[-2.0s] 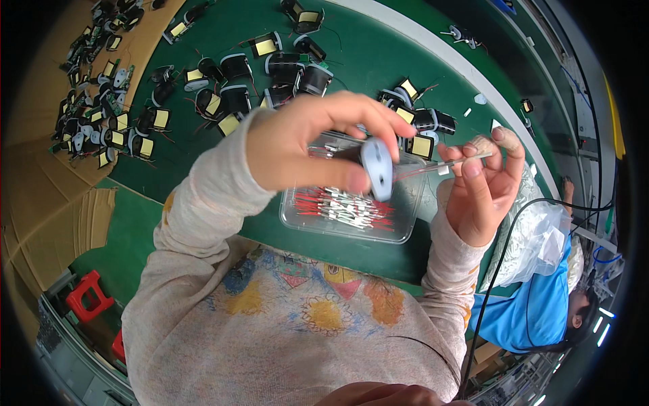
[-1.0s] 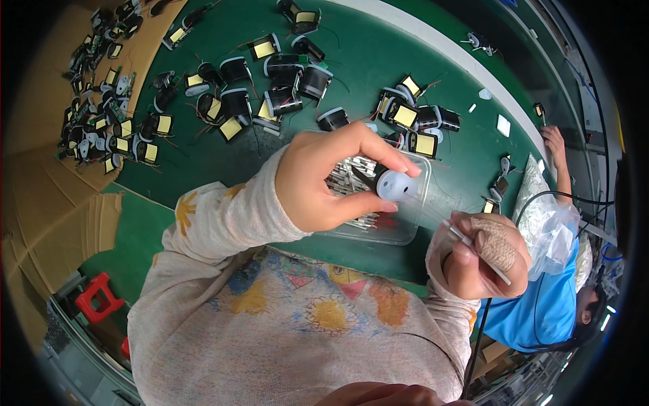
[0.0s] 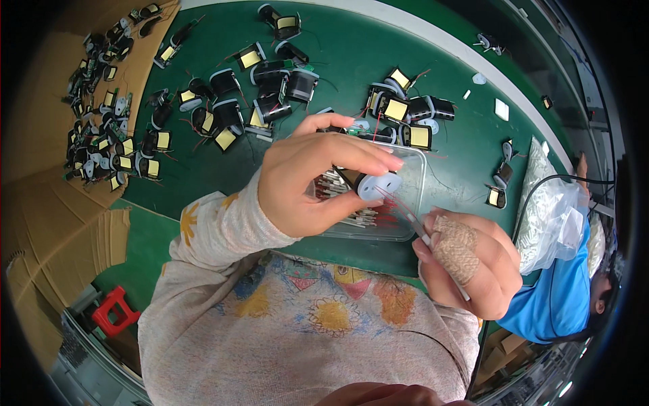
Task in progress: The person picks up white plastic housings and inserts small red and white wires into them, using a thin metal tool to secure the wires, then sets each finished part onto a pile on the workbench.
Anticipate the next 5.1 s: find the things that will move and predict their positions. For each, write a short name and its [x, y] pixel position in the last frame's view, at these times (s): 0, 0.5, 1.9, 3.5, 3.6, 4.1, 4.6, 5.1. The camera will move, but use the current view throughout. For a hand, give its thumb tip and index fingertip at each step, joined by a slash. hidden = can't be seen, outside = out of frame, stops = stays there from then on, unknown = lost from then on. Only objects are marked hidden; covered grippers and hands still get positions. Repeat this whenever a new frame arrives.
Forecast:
black housing with pale oval cap: [374, 186] [375, 186] [370, 115] [400, 2] stops
metal rod with red wires: [428, 242] [408, 227] [417, 122] hidden hidden hidden hidden hidden
black housing with pale oval cap: [301, 86] [301, 86] hidden [310, 77] [308, 77] [371, 199] [377, 206] [378, 163]
metal rod with red wires: hidden hidden hidden hidden hidden [448, 163] [440, 176] [492, 206]
left hand: [373, 203]/[376, 169] [372, 206]/[372, 167] [387, 135]/[380, 94] [316, 101]/[309, 50] [309, 100]/[306, 48] [364, 233]/[385, 184] [364, 240]/[392, 195] [375, 188]/[380, 144]
right hand: [422, 261]/[429, 231] [416, 254]/[418, 240] [413, 130]/[415, 114] [357, 188]/[333, 168] [368, 187]/[340, 165] [439, 171]/[449, 153] [411, 176]/[432, 160] [474, 204]/[503, 192]

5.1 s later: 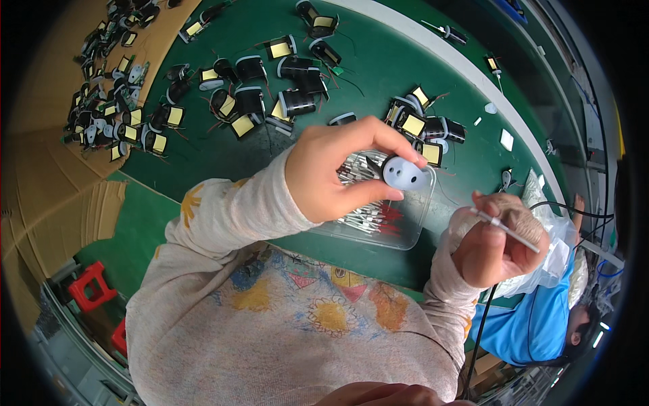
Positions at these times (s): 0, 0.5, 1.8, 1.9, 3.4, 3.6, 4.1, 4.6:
black housing with pale oval cap: [401, 173] [415, 190] [423, 186] [423, 186] [441, 193] [431, 201] [403, 156] [426, 10]
metal rod with red wires: [499, 224] [477, 228] [466, 231] [465, 231] [449, 201] [441, 203] [430, 162] [439, 28]
left hand: [393, 196]/[406, 156] [393, 208]/[405, 178] [377, 185]/[400, 166] [377, 186]/[400, 166] [388, 206]/[384, 188] [385, 209]/[390, 185] [384, 162]/[382, 138] [277, 22]/[292, 23]
right hand: [484, 221]/[509, 214] [444, 228]/[475, 224] [430, 227]/[456, 219] [430, 227]/[456, 218] [427, 225]/[437, 196] [425, 237]/[433, 201] [415, 170]/[419, 153] [442, 28]/[445, 22]

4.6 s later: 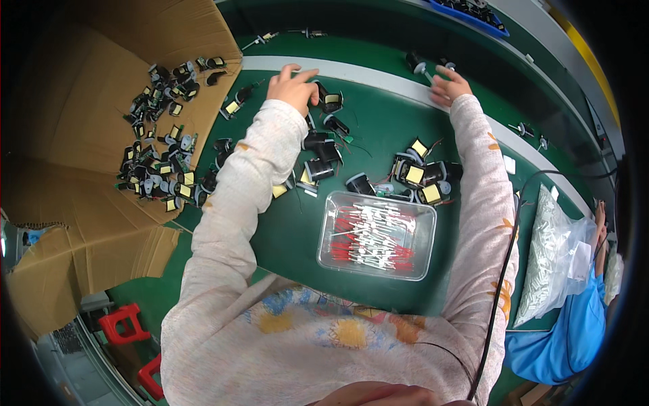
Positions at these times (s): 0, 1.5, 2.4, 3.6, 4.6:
black housing with pale oval cap: [416, 63] [533, 129] stops
metal rod with red wires: [430, 77] [468, 100] stops
black housing with pale oval cap: [332, 101] [352, 169] [384, 219] [384, 225] [386, 228]
metal rod with red wires: hidden [421, 201] [444, 232] [419, 258] [425, 257]
left hand: [298, 100]/[309, 100] [354, 191]/[357, 146] [385, 240]/[382, 199] [385, 231]/[380, 210] [388, 232]/[388, 213]
right hand: [433, 76]/[435, 69] [425, 205]/[420, 188] [430, 237]/[445, 220] [410, 260]/[435, 244] [412, 260]/[434, 243]

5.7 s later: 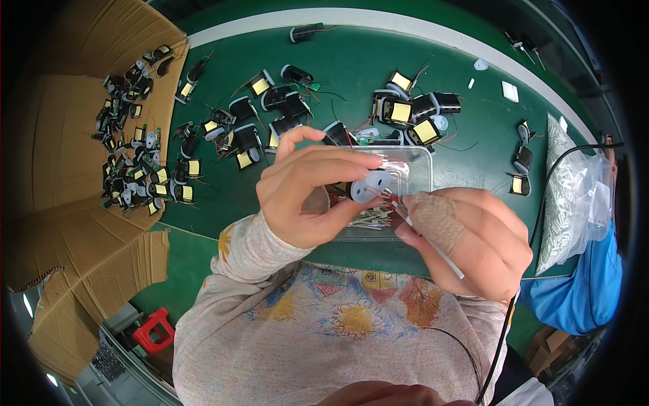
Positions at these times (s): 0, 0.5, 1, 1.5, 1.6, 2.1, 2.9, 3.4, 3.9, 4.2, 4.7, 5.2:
black housing with pale oval cap: [369, 186] [361, 187] [357, 186] [369, 101] [379, 42] outside stops
metal rod with red wires: [418, 229] [398, 195] [389, 188] [378, 89] [394, 37] [430, 21] stops
black housing with pale oval cap: [297, 75] [297, 75] [297, 75] [297, 72] [297, 71] [296, 68] [321, 90] [337, 124] [374, 202] [375, 198] [384, 187] [382, 191]
metal rod with red wires: hidden hidden hidden hidden hidden hidden hidden [371, 195] [421, 158] [469, 145] [461, 180] [458, 183]
left hand: [374, 192]/[362, 169] [379, 218]/[354, 179] [371, 198]/[358, 175] [350, 101]/[345, 71] [290, 66]/[287, 41] [288, 65]/[294, 57] [302, 95]/[310, 74] [340, 146]/[330, 105] [370, 234]/[387, 196] [372, 228]/[390, 185] [385, 223]/[377, 167] [384, 225]/[376, 170]
right hand: [406, 227]/[424, 207] [405, 207]/[409, 189] [412, 204]/[397, 177] [409, 93]/[394, 85] [415, 40]/[406, 33] [416, 27]/[412, 8] [376, 192]/[362, 181] [396, 193]/[377, 179] [416, 164]/[417, 143] [452, 152]/[462, 132] [439, 191]/[456, 167] [436, 191]/[456, 162]

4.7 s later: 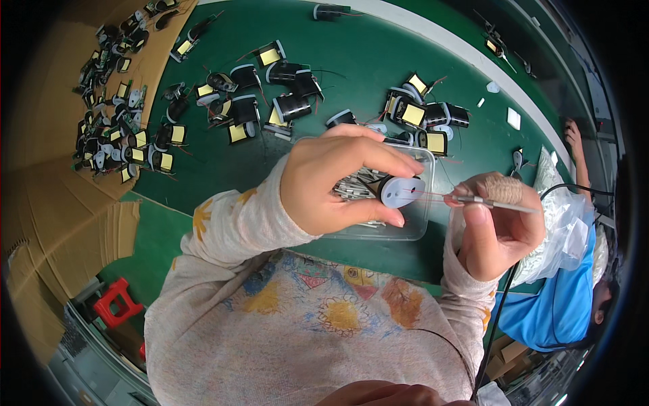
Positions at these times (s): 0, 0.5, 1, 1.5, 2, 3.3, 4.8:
black housing with pale oval cap: [399, 191] [404, 194] [405, 190] [409, 189] [409, 187] [395, 185] [431, 0]
metal rod with red wires: [483, 202] [481, 203] [472, 231] [457, 234] [440, 234] [418, 188] [449, 16]
left hand: [392, 226]/[401, 170] [390, 227]/[399, 173] [389, 223]/[395, 169] [391, 217]/[399, 169] [395, 214]/[399, 166] [388, 206]/[379, 177] [324, 119]/[346, 96]
right hand: [460, 208]/[480, 188] [456, 207]/[480, 184] [450, 228]/[476, 213] [437, 225]/[467, 214] [427, 230]/[455, 221] [433, 202]/[439, 190] [469, 63]/[466, 43]

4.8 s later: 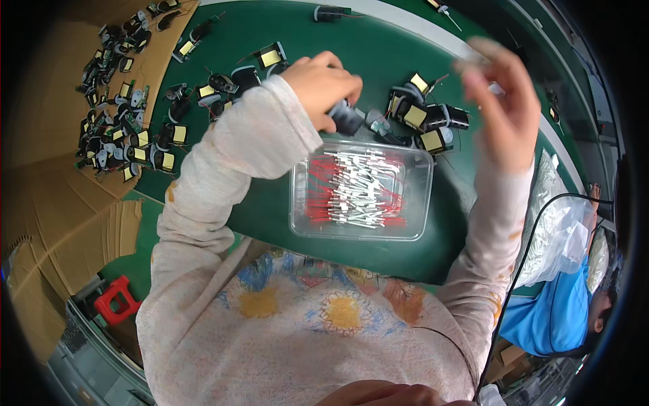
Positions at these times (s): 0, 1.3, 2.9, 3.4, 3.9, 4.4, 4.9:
black housing with pale oval cap: [346, 118] [384, 207] [388, 187] [387, 187] [385, 187] [382, 187] [387, 154]
metal rod with red wires: hidden [442, 170] [454, 237] [438, 242] [425, 218] [413, 196] [444, 168]
left hand: [326, 120]/[349, 97] [373, 248]/[401, 202] [386, 205]/[392, 169] [383, 196]/[389, 169] [379, 204]/[389, 177] [387, 201]/[380, 181] [397, 169]/[389, 147]
right hand: [471, 68]/[469, 47] [428, 179]/[437, 158] [428, 231]/[459, 217] [425, 237]/[449, 225] [417, 210]/[434, 200] [436, 214]/[437, 190] [432, 168]/[435, 150]

